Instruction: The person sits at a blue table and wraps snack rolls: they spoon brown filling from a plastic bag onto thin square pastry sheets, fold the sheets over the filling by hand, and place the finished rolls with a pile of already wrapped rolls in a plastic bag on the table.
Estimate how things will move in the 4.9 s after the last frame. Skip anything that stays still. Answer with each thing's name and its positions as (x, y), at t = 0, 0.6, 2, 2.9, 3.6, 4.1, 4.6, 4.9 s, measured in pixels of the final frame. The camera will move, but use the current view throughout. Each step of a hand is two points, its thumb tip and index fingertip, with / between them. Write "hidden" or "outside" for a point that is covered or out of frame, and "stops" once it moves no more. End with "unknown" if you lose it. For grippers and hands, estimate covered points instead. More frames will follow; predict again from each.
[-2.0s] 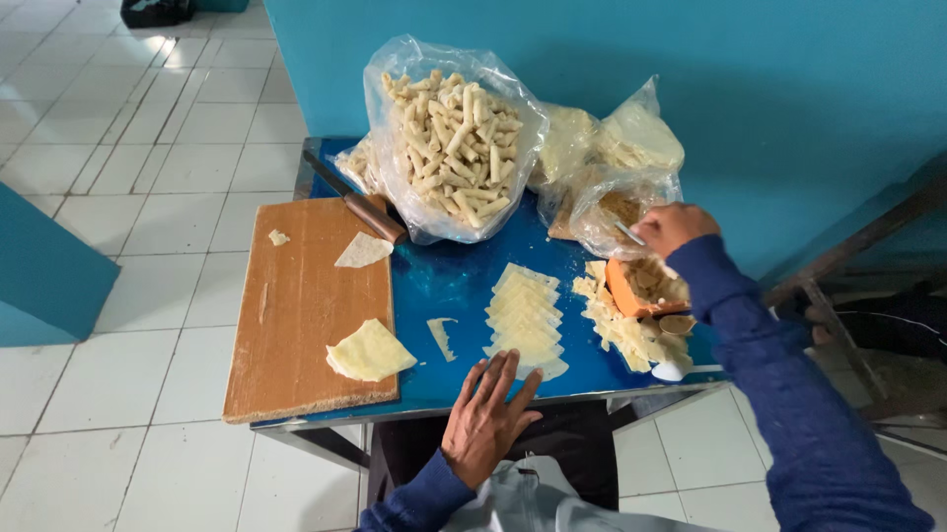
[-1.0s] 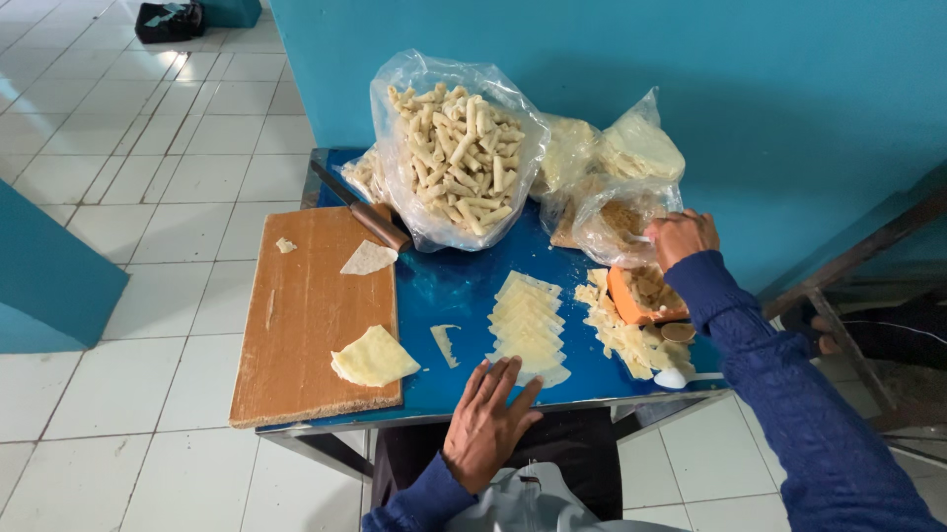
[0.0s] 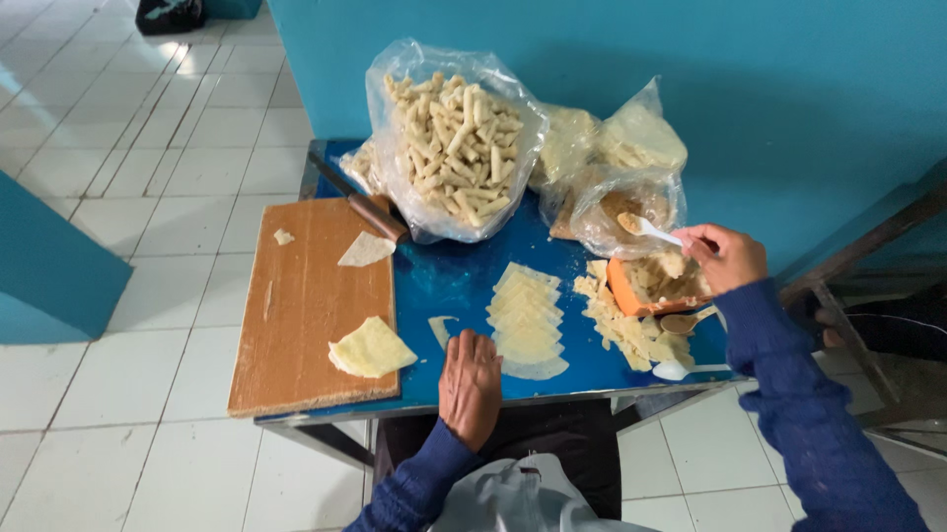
white plastic spoon: (650, 229) (550, 358) (627, 226) stops
left hand: (495, 359)/(490, 351) (501, 364)/(495, 353) (507, 365)/(508, 362) (521, 370)/(519, 350) (523, 349)/(524, 346) (525, 362)/(525, 351) (527, 357)/(525, 344) (525, 348)/(523, 344)
right hand: (688, 239)/(678, 234) (593, 369)/(581, 357) (585, 349)/(582, 337) (555, 380)/(547, 361) (547, 348)/(539, 342) (539, 360)/(543, 351) (541, 352)/(539, 342) (538, 351)/(543, 345)

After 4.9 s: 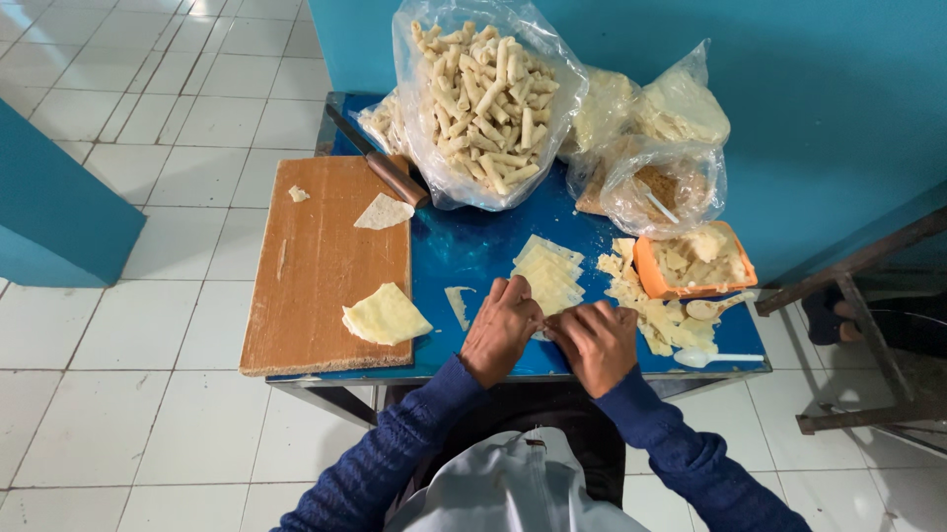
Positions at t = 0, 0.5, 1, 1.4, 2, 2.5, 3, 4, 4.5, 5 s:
white plastic spoon: (658, 204) (658, 204) (658, 204) (658, 204) (658, 204) (654, 207) (666, 203) (678, 207) (584, 299) (563, 321)
thin square pastry sheet: (543, 327) (542, 323) (541, 300) (567, 289) hidden hidden hidden hidden hidden hidden
left hand: (539, 324)/(537, 319) (538, 358)/(539, 325) (546, 361)/(540, 332) (548, 359)/(540, 332) (550, 365)/(550, 329) (543, 365)/(545, 329) (540, 364)/(543, 331) (512, 323)/(505, 318) (512, 321)/(510, 324) (519, 326)/(514, 308)
right hand: (551, 327)/(557, 321) (580, 328)/(552, 299) (553, 308)/(539, 269) (571, 291)/(571, 255) (646, 104)/(635, 91) (656, 205)/(666, 207) (688, 190)/(680, 199) (715, 215)/(712, 206) (630, 307)/(624, 297) (614, 334)/(599, 323)

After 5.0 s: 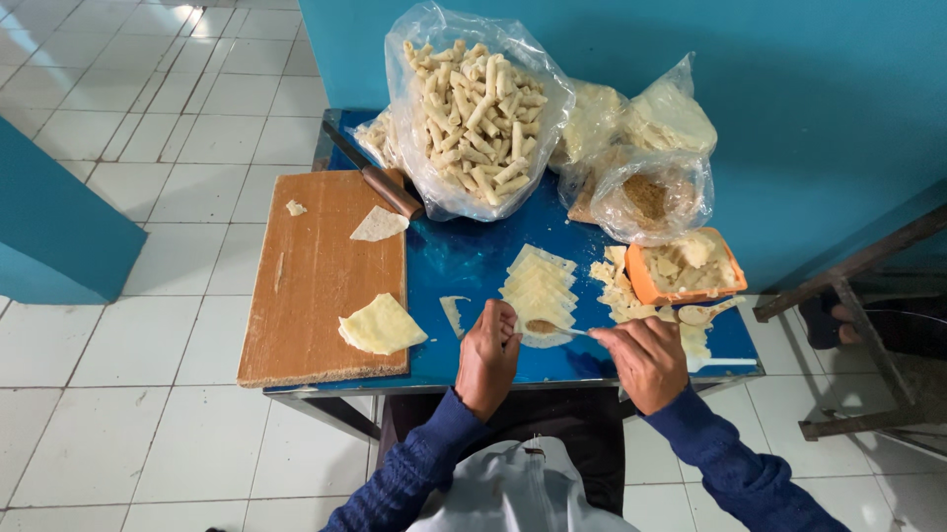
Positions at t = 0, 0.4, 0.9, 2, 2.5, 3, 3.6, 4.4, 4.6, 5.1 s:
white plastic spoon: (559, 330) (586, 315) (650, 215) stops
thin square pastry sheet: (543, 327) (543, 327) (543, 327) (543, 331) (543, 321) (538, 327) (538, 323) (533, 322) (529, 308) (539, 295)
left hand: (516, 335)/(510, 317) (522, 333)/(515, 316) (526, 333)/(520, 314) (542, 356)/(538, 325) (525, 325)/(534, 319) (531, 322)/(531, 321) (531, 326)/(533, 314) (526, 335)/(522, 305) (523, 343)/(529, 317) (539, 352)/(545, 314)
right hand: (610, 341)/(595, 330) (633, 333)/(620, 322) (609, 293)/(600, 279) (564, 328)/(563, 324) (554, 317)/(553, 312) (551, 335)/(544, 321) (545, 321)/(548, 314) (558, 329)/(544, 309) (566, 318)/(538, 289) (539, 302)/(529, 258)

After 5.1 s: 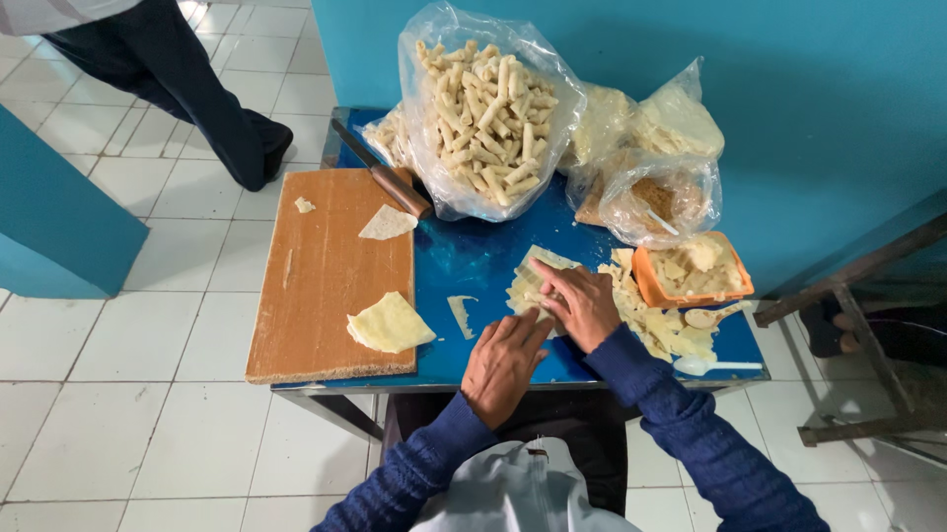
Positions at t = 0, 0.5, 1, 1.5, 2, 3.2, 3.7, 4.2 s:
white plastic spoon: (658, 220) (658, 220) (658, 220) (664, 222) (668, 223) (572, 316) (567, 320) (688, 202)
thin square pastry sheet: (545, 297) (572, 193) hidden hidden hidden hidden hidden hidden
left hand: (543, 353)/(549, 316) (551, 356)/(554, 321) (551, 358)/(559, 325) (546, 355)/(554, 331) (530, 326)/(516, 305) (522, 326)/(516, 304) (523, 329)/(519, 301) (516, 321)/(515, 298)
right hand: (543, 304)/(534, 260) (583, 192)/(574, 162) (649, 136)/(642, 137) (665, 210)/(668, 213) (680, 209)/(672, 215) (608, 318)/(603, 315) (610, 334)/(596, 321) (712, 212)/(711, 215)

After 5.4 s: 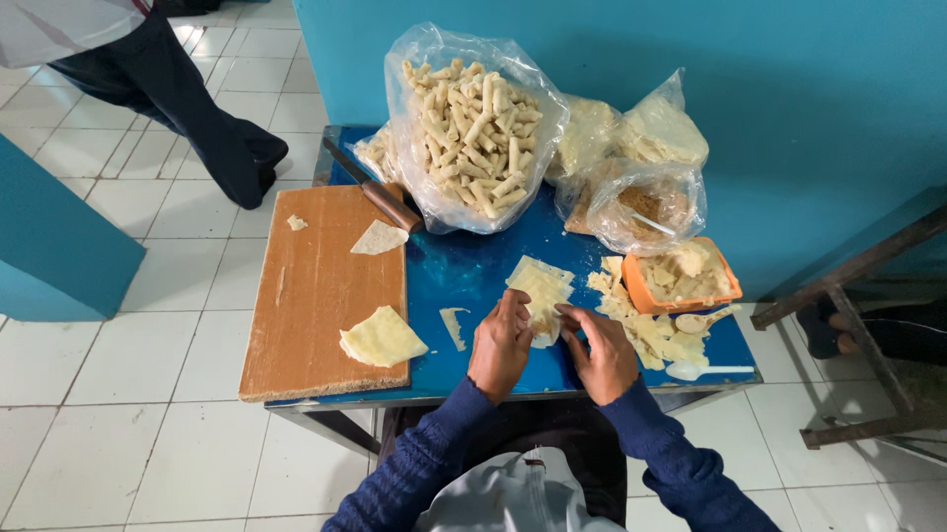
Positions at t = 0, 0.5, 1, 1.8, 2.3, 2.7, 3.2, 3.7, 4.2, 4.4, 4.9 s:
thin square pastry sheet: (543, 324) (540, 332) (537, 332) (538, 323) (538, 319) (534, 318) (535, 314) (538, 293) (565, 254) (554, 137) hidden
left hand: (529, 328)/(526, 300) (530, 351)/(532, 317) (532, 352)/(533, 321) (533, 328)/(532, 320) (531, 315)/(530, 312) (529, 313)/(527, 308) (528, 316)/(525, 307) (532, 347)/(534, 315) (546, 356)/(554, 321) stops
right hand: (566, 332)/(558, 307) (558, 339)/(556, 327) (558, 336)/(553, 327) (546, 327)/(545, 318) (540, 319)/(544, 313) (538, 317)/(544, 308) (563, 329)/(546, 310) (574, 292)/(536, 259) (571, 253)/(569, 214) (571, 142)/(577, 109) (667, 184)/(662, 186)

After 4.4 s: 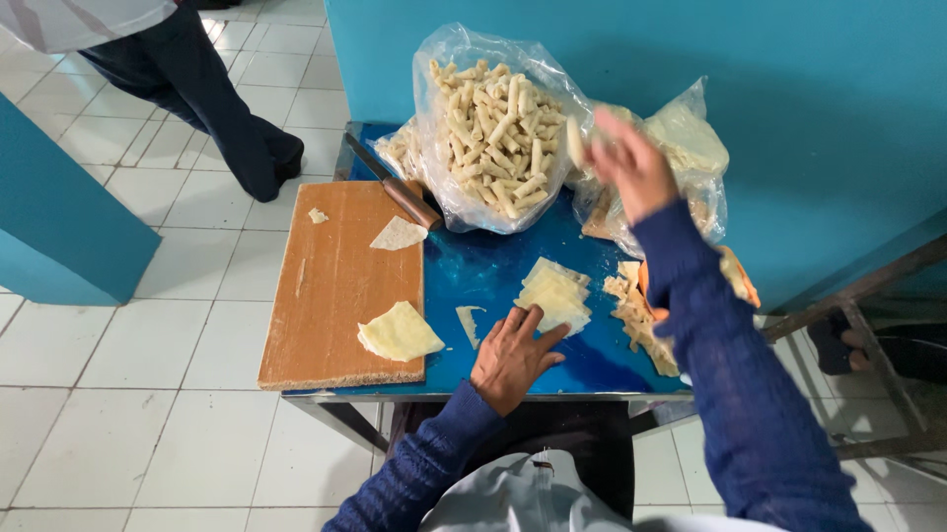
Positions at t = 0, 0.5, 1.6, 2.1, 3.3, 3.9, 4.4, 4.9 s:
white plastic spoon: (669, 231) (669, 231) (681, 227) (603, 282) (682, 225) (674, 233) stops
left hand: (560, 361)/(567, 326) (559, 361)/(567, 329) (523, 313)/(522, 301) (523, 315)/(519, 296) (539, 314)/(536, 295) (544, 341)/(546, 308) (548, 342)/(548, 314) (538, 306)/(543, 301)
right hand: (590, 147)/(597, 114) (684, 191)/(679, 194) (713, 228)/(712, 224) (645, 292)/(640, 285) (689, 240)/(697, 227) (580, 319)/(583, 313) (571, 321)/(568, 316) (563, 306)/(562, 301)

